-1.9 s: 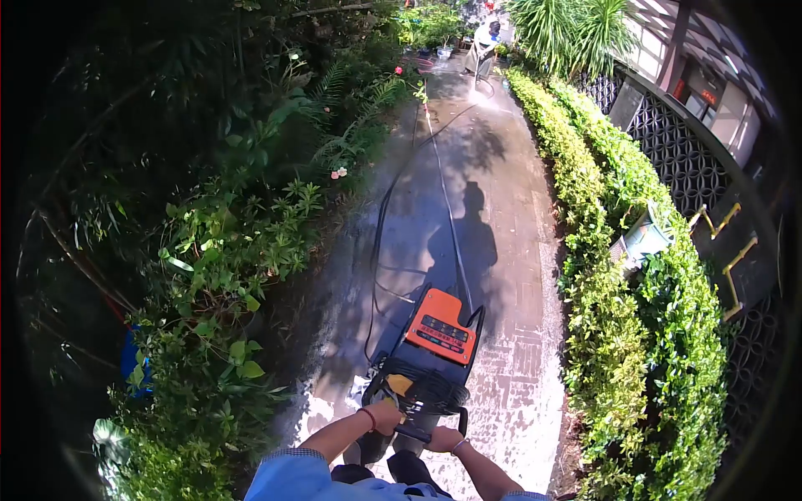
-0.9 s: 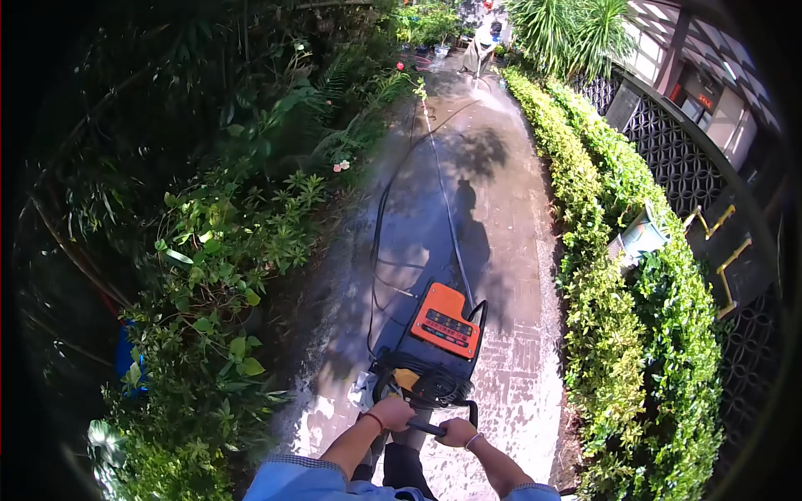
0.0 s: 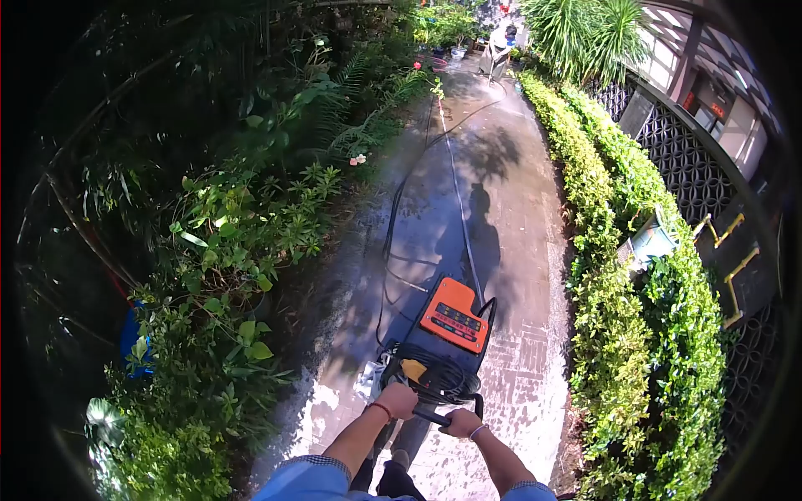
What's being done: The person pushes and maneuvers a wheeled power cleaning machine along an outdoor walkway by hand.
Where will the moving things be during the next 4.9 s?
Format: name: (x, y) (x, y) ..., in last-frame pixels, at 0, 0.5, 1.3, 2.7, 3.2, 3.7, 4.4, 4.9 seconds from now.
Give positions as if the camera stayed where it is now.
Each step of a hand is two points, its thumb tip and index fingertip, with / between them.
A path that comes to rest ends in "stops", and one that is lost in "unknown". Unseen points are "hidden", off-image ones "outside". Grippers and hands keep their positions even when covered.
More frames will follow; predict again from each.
orange and black wheeled pressure washer: (441, 346) (434, 360) (439, 337) (452, 301) (449, 317) (455, 319) stops
left hand: (408, 413)/(404, 407) (390, 458)/(388, 453) (399, 445)/(397, 445) (408, 399)/(411, 387) (395, 416)/(400, 407) (364, 424)/(365, 407) (374, 413)/(381, 393) (389, 396)/(390, 394)
right hand: (442, 429)/(447, 426) (424, 472)/(436, 471) (436, 453)/(441, 453) (444, 409)/(447, 408) (438, 426)/(439, 425) (441, 415)/(444, 412) stops

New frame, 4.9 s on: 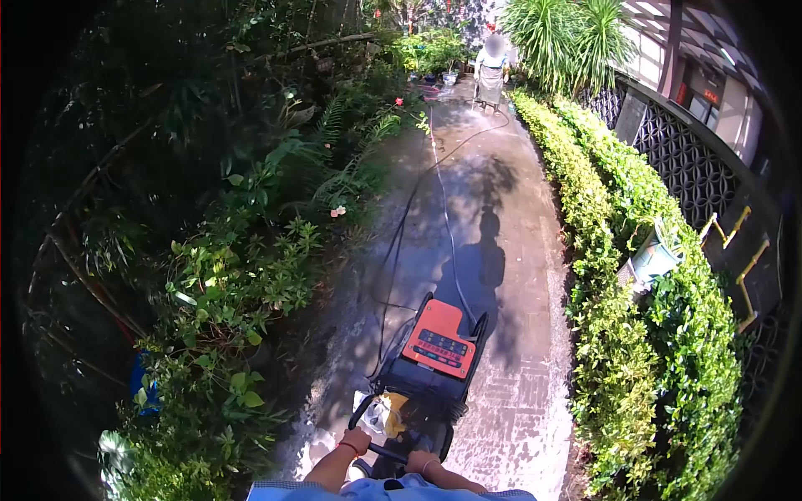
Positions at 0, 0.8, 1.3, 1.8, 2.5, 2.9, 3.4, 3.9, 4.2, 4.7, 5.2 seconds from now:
orange and black wheeled pressure washer: (426, 369) (423, 368) (423, 367) (423, 368) (422, 368) (421, 372) (420, 372) (419, 372) (423, 368) (430, 360) (431, 353)
left hand: (362, 447)/(363, 445) (360, 448)/(362, 448) (365, 442)/(365, 442) (366, 440)/(367, 441) (361, 449)/(363, 449) (358, 454)/(361, 455) (362, 452)/(365, 453) (365, 453)/(368, 455) (369, 451)/(372, 451) (375, 440)/(379, 439) (385, 413)/(387, 413)
right hand: (407, 467)/(412, 464) (402, 473)/(405, 469) (407, 467)/(413, 464) (409, 464)/(414, 462) (406, 471)/(409, 467) (404, 475)/(405, 472) (407, 474)/(408, 469) (414, 474)/(414, 471) (418, 468)/(419, 466) (426, 461)/(427, 454) (436, 432)/(436, 427)

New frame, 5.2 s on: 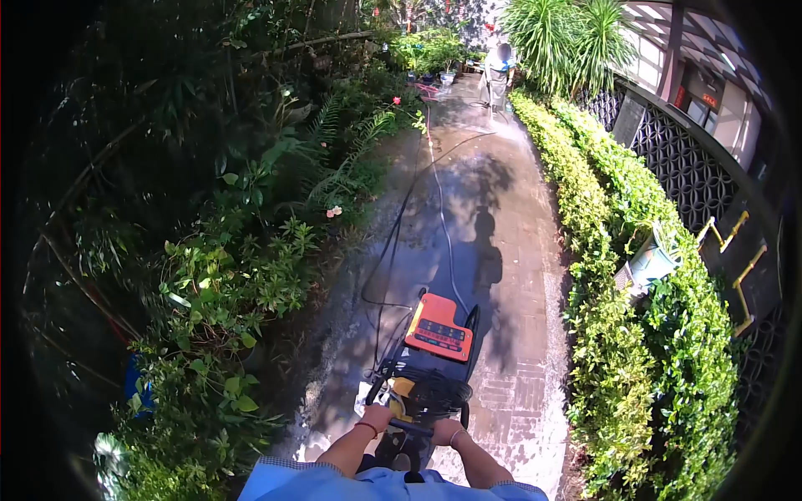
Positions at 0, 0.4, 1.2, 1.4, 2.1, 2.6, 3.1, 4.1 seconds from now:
orange and black wheeled pressure washer: (429, 358) (430, 354) (433, 356) (434, 357) (431, 359) (411, 404) (386, 477) outside
left hand: (383, 419)/(385, 419) (384, 411)/(387, 410) (384, 413)/(386, 410) (385, 411)/(386, 409) (384, 422)/(382, 418) (358, 494)/(352, 491) outside outside
right hand: (434, 438)/(434, 433) (438, 428)/(435, 424) (437, 429)/(434, 424) (437, 428)/(434, 424) (431, 438)/(439, 441) outside outside outside

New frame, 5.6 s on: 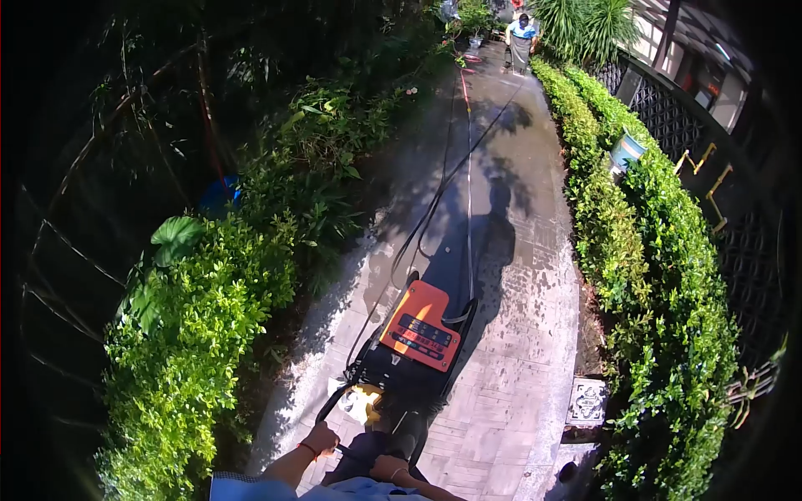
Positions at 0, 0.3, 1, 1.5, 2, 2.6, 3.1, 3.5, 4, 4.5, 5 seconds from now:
orange and black wheeled pressure washer: (406, 356) (400, 370) (371, 407) (333, 470) outside outside outside outside (311, 479) (325, 474) outside
left hand: (329, 446)/(328, 447) (319, 449)/(320, 447) (307, 476)/(304, 475) outside outside outside outside outside (204, 474)/(205, 470) (208, 466)/(210, 464) (244, 466)/(252, 464)
right hand: (373, 469)/(379, 467) (366, 475)/(371, 472) outside/(348, 498) outside outside outside outside outside outside outside outside

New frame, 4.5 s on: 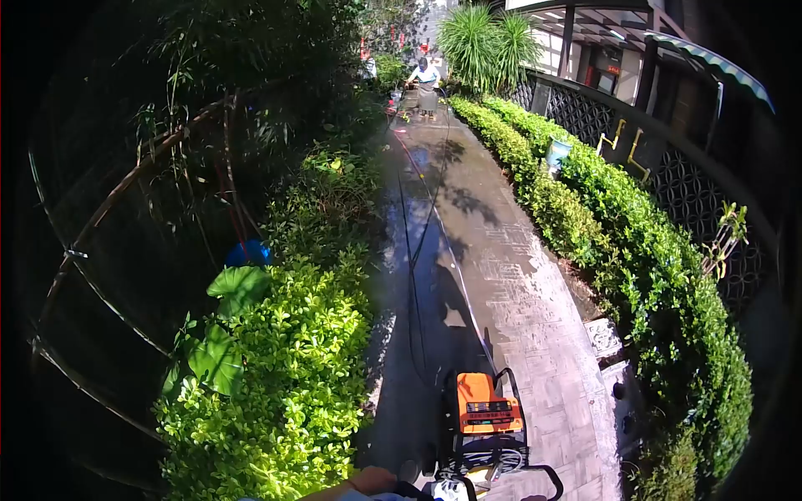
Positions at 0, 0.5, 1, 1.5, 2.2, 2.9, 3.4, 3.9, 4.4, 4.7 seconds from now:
orange and black wheeled pressure washer: (484, 428) (511, 441) (496, 442) (492, 449) (497, 474) (498, 468) (496, 457) (490, 454) (489, 445) (490, 442)
left hand: (391, 482)/(389, 481) (448, 433)/(451, 429) (451, 436)/(457, 434) (445, 455)/(452, 452) outside outside outside/(492, 500) outside outside outside

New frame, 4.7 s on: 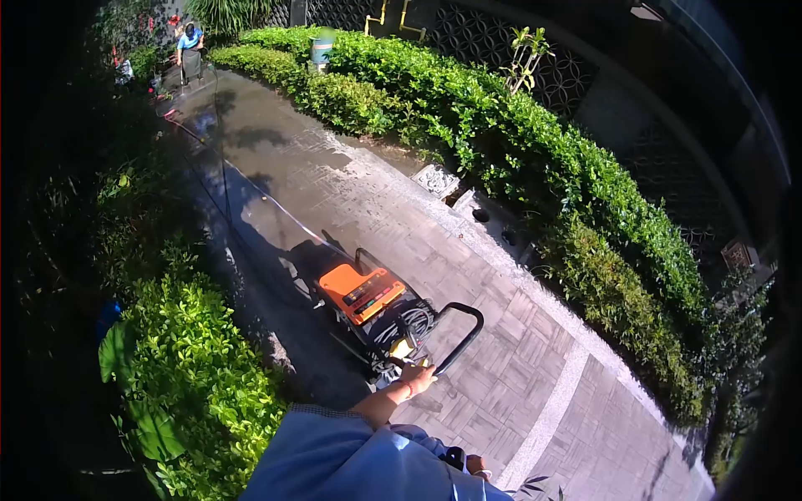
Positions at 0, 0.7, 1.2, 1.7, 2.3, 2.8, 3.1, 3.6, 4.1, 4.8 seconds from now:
orange and black wheeled pressure washer: (378, 314) (415, 312) (414, 305) (400, 307) (420, 300) (418, 299) (410, 304) (403, 308) (389, 309) (391, 302)
left hand: (436, 378)/(431, 372) (439, 380)/(427, 375) (433, 378)/(427, 376) (438, 379)/(435, 372) (446, 379)/(434, 372) (446, 372)/(434, 367) (441, 374)/(433, 371) (446, 371)/(437, 369) (456, 363)/(446, 363) (462, 360)/(451, 362)
right hand: (461, 457)/(462, 456) (482, 353)/(478, 333) (464, 345)/(461, 343) (473, 344)/(468, 343) (471, 345)/(467, 342) (471, 344)/(466, 342) (467, 345)/(463, 343) (463, 348)/(459, 343) (477, 345)/(482, 336) (477, 350)/(484, 340)

